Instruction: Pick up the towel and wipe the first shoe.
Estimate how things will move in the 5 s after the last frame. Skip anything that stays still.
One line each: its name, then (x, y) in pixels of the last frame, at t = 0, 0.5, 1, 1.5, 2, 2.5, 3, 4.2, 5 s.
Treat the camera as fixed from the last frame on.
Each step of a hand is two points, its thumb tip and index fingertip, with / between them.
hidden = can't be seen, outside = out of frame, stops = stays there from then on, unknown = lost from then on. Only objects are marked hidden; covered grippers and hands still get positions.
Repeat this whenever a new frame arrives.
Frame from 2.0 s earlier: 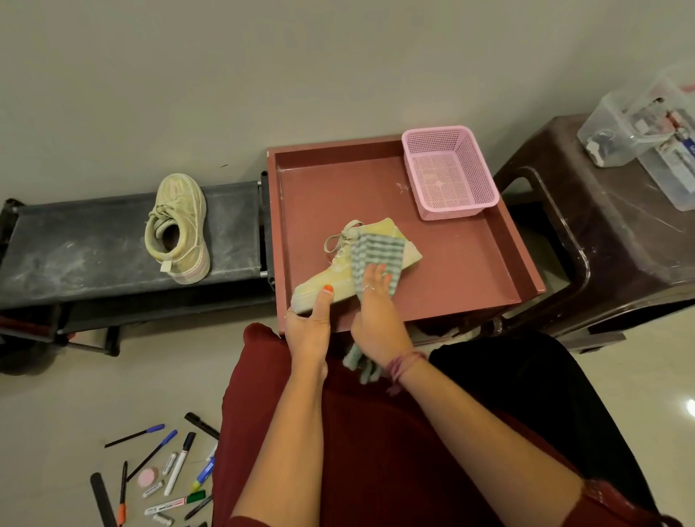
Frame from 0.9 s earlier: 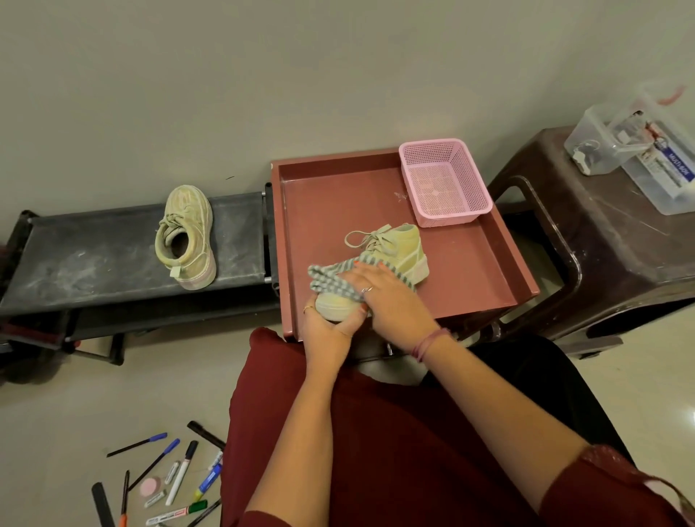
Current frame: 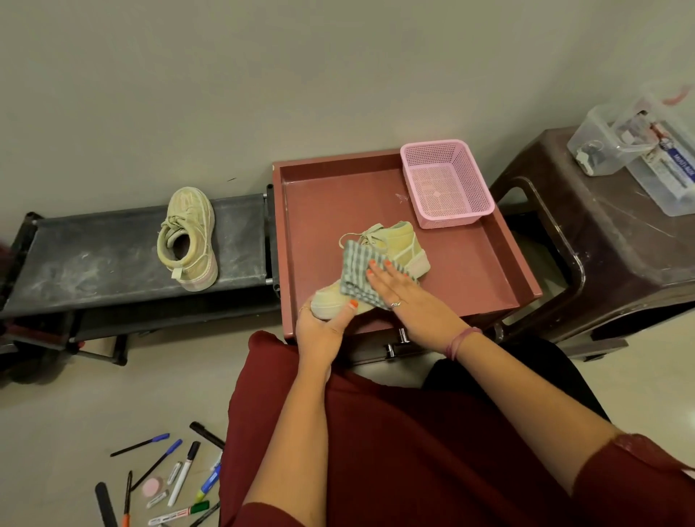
pale yellow sneaker: (375, 269) (373, 270) (363, 272) (364, 267) (361, 265) (363, 265) (362, 264) (367, 270) (377, 264)
green checked towel: (367, 274) (421, 246) (393, 234) (417, 255) (387, 272) (414, 245) (408, 242) (415, 247) (427, 286)
left hand: (356, 305)/(340, 292) (362, 307)/(334, 292) (348, 299)/(327, 292) (353, 293)/(304, 284) (349, 288)/(323, 291) (356, 286)/(308, 287) (355, 287)/(315, 287) (355, 304)/(309, 290) (345, 272)/(294, 264)
right hand: (413, 311)/(371, 270) (423, 260)/(409, 236) (417, 285)/(396, 230) (420, 281)/(412, 244) (395, 306)/(389, 271) (424, 273)/(416, 247) (411, 285)/(420, 240) (420, 252)/(403, 231) (399, 280)/(416, 257)

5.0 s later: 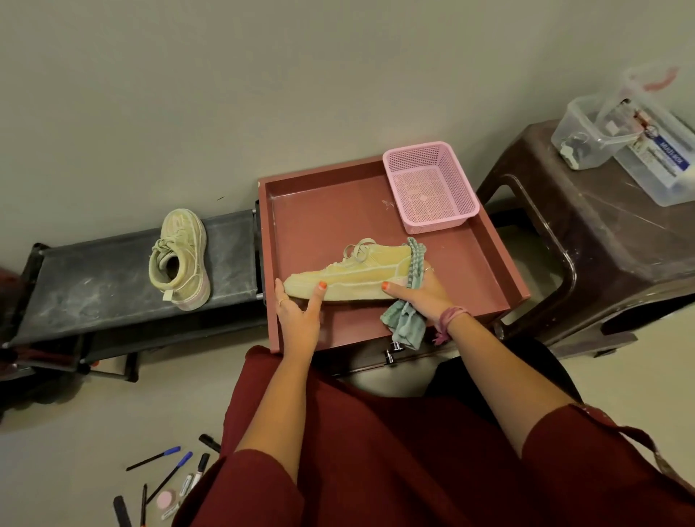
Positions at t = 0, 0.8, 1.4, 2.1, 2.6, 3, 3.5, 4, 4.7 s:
pale yellow sneaker: (358, 275) (364, 290) (384, 304) (375, 290) (368, 280) (365, 275) (364, 286) (362, 297) (308, 333)
green checked towel: (410, 293) (420, 307) (388, 260) (390, 265) (379, 248) (400, 270) (340, 270) (373, 271) (306, 288)
left hand: (326, 286)/(278, 279) (365, 316)/(374, 251) (410, 322)/(388, 274) (387, 302)/(375, 267) (396, 322)/(357, 246) (383, 320)/(345, 250) (357, 321)/(342, 280) (380, 336)/(354, 272) (339, 373)/(303, 275)
right hand: (381, 290)/(399, 264) (407, 314)/(409, 286) (407, 314)/(379, 276) (391, 336)/(372, 285) (403, 299)/(388, 236) (398, 313)/(388, 264) (361, 340)/(334, 297) (407, 315)/(362, 261) (346, 344)/(299, 279)

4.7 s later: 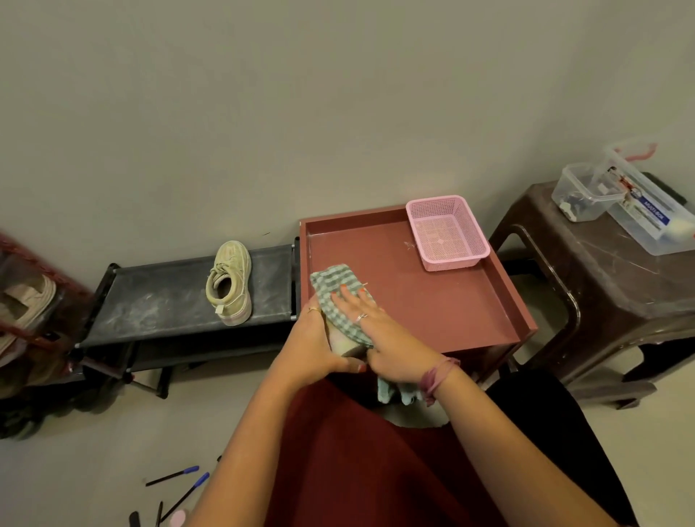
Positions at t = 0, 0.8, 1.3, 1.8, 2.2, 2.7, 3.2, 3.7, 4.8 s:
pale yellow sneaker: (343, 335) (348, 328) (353, 327) (350, 321) (349, 317) (352, 320) (353, 325) (361, 324) (382, 321)
green checked towel: (343, 300) (366, 317) (364, 322) (378, 283) (387, 278) (378, 296) (361, 307) (384, 286) (399, 286)
left hand: (367, 369)/(342, 289) (357, 370)/(323, 309) (370, 368)/(327, 319) (367, 362)/(322, 322) (368, 360)/(327, 317) (373, 365)/(329, 318) (342, 333)/(327, 322) (350, 340)/(332, 325) (378, 355)/(361, 342)
right hand: (373, 348)/(338, 292) (395, 348)/(365, 300) (377, 372)/(364, 314) (404, 314)/(381, 272) (410, 301)/(383, 278) (396, 332)/(376, 287) (379, 344)/(353, 301) (403, 306)/(388, 278) (429, 302)/(407, 276)

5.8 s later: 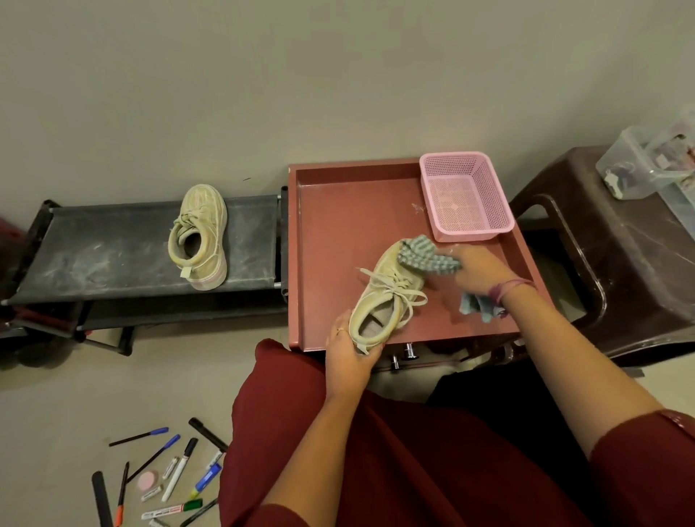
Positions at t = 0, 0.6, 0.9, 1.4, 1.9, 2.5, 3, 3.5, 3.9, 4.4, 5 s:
pale yellow sneaker: (388, 293) (411, 299) (410, 309) (408, 301) (404, 286) (394, 291) (384, 297) (382, 296) (383, 293) (384, 294) (261, 221)
green checked towel: (432, 261) (389, 289) (424, 253) (404, 293) (366, 329) (441, 235) (400, 251) (414, 281) (406, 334) (441, 340) (412, 308)
left hand: (384, 340)/(360, 310) (368, 348)/(366, 301) (371, 350)/(368, 300) (377, 348)/(362, 300) (380, 339)/(360, 317) (390, 350)/(359, 314) (387, 340)/(354, 318) (390, 341)/(348, 309) (387, 343)/(353, 300) (376, 338)/(364, 324) (262, 265)/(242, 257)
right hand: (463, 263)/(435, 245) (415, 320)/(383, 285) (453, 273)/(424, 239) (426, 318)/(416, 276) (382, 385)/(373, 348) (467, 248)/(447, 231) (424, 278)/(406, 257) (412, 321)/(409, 277) (408, 347)/(395, 313) (445, 347)/(434, 320) (414, 312)/(411, 288)

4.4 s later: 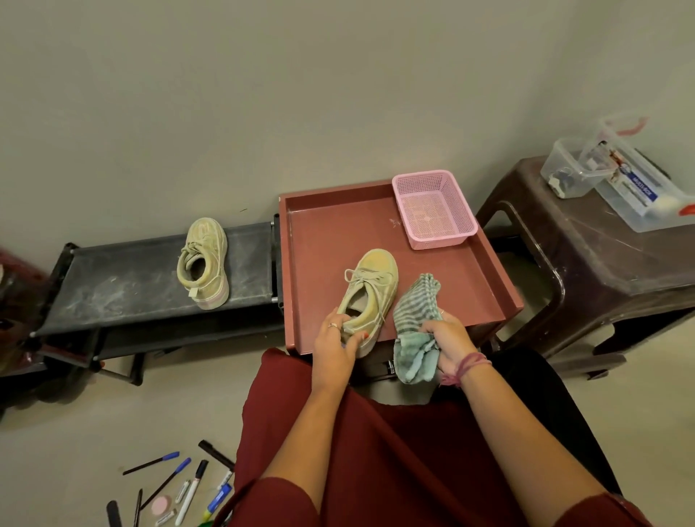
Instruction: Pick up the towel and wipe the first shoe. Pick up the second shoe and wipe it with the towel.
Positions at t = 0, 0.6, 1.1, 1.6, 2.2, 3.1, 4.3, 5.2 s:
pale yellow sneaker: (368, 297) (256, 240) (248, 253) stops
pale yellow sneaker: (203, 262) (203, 262) (203, 262) (203, 262) (203, 262) (186, 266) (351, 288) (374, 272)
green checked towel: (417, 328) (388, 302) (386, 298) (383, 300) (380, 301) (386, 303) (420, 313) (397, 262)
left hand: (361, 332)/(350, 321) (258, 275)/(241, 269) (253, 269)/(241, 262) (254, 282)/(235, 268) (203, 328)/(192, 277) (212, 309)/(174, 286) (358, 337)/(344, 265) (403, 301)/(374, 240)
right hand: (421, 334)/(409, 312) (390, 305)/(386, 285) (386, 304)/(383, 286) (384, 305)/(381, 287) (380, 305)/(378, 287) (388, 309)/(387, 293) (421, 330)/(407, 289) (411, 309)/(388, 249)

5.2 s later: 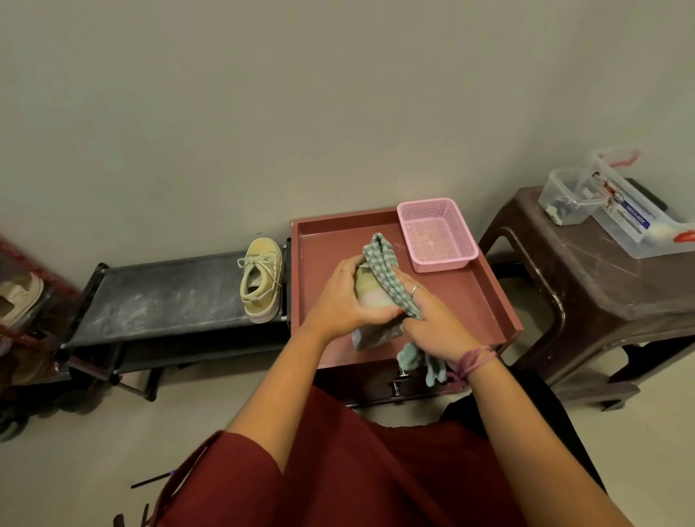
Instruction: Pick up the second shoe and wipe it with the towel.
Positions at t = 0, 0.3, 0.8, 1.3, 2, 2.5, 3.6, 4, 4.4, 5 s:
pale yellow sneaker: (374, 291) (366, 319) (388, 309) (383, 319) (388, 310) (372, 324) (341, 328) (359, 326) (373, 341) (370, 323)
green checked towel: (393, 283) (374, 292) (398, 286) (394, 292) (403, 285) (380, 294) (358, 312) (388, 320) (375, 318) (341, 342)
left hand: (397, 318)/(373, 262) (391, 347)/(373, 284) (411, 340)/(383, 279) (411, 343)/(388, 289) (411, 346)/(384, 290) (393, 347)/(374, 295) (360, 364)/(345, 302) (376, 364)/(360, 293) (387, 379)/(358, 317) (368, 381)/(342, 334)
right hand: (406, 326)/(385, 271) (396, 336)/(369, 284) (428, 333)/(402, 279) (428, 349)/(395, 290) (426, 332)/(405, 293) (415, 340)/(379, 292) (377, 358)/(354, 303) (393, 357)/(375, 303) (407, 364)/(386, 310) (382, 377)/(345, 333)

